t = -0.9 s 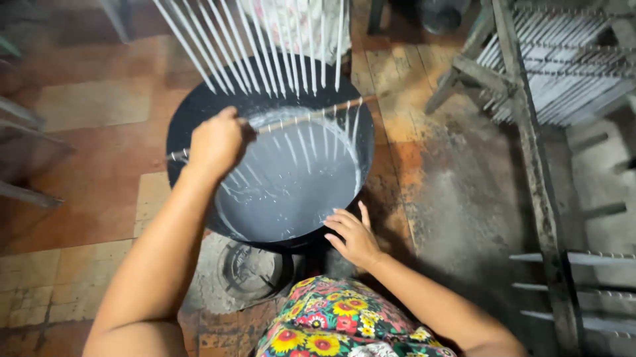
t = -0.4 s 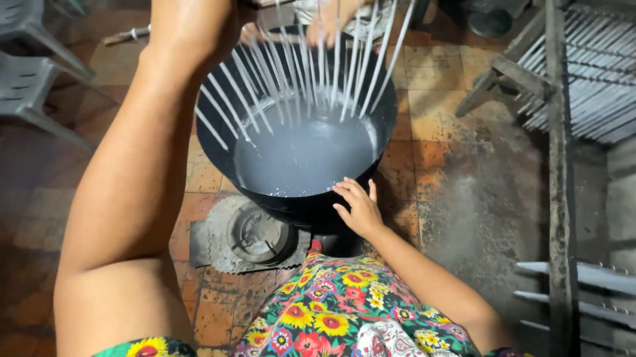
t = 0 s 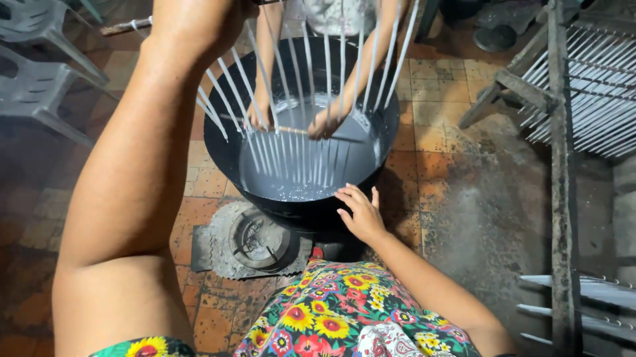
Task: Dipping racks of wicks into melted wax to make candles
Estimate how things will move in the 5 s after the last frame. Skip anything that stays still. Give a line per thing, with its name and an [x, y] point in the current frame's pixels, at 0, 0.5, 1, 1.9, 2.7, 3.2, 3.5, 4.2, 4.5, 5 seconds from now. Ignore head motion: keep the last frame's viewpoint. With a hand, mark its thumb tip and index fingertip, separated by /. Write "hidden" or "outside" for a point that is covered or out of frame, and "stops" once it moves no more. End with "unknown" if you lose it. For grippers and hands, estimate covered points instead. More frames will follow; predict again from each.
wooden rod with hanging white candles: [283, 48] [291, 47] [294, 47] [301, 123] [306, 166] [298, 163] [294, 129] [288, 94] [292, 92] [367, 139]
left hand: [242, 36]/[228, 26] [225, 80]/[212, 71] [262, 35]/[246, 23] [280, 121]/[279, 123] [295, 168]/[296, 168] [286, 163]/[288, 163] [277, 133]/[272, 130] [238, 70]/[238, 73] [229, 51]/[242, 45] [352, 102]/[349, 84]
right hand: [339, 212]/[334, 195] [340, 209]/[334, 195] [341, 209]/[334, 195] [342, 213]/[335, 199] [340, 231]/[337, 218] [341, 217]/[337, 203] [380, 251]/[378, 240] [422, 310]/[419, 298] [427, 340]/[427, 328] outside

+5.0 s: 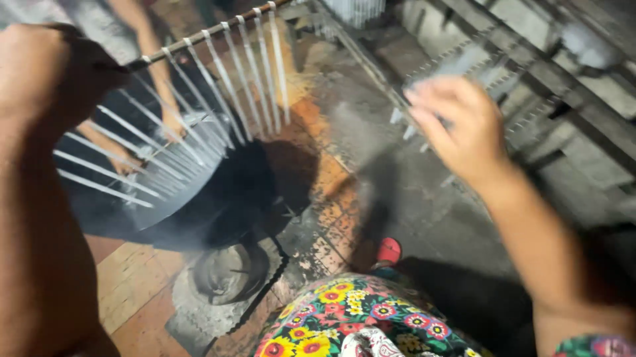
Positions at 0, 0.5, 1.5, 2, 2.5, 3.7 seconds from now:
wooden rod with hanging white candles: [164, 89] [399, 80] [524, 53] [513, 59] [480, 112] [476, 122]
left hand: [130, 74]/[117, 65] [390, 60]/[367, 39] [453, 73]/[451, 69] [470, 83]/[463, 78] [425, 142]/[422, 140] [380, 176]/[370, 176]
right hand: [415, 108]/[410, 92] [448, 46]/[446, 21] [583, 12]/[576, 3] [554, 32]/[546, 23] [505, 94]/[503, 96] [502, 106]/[498, 95]

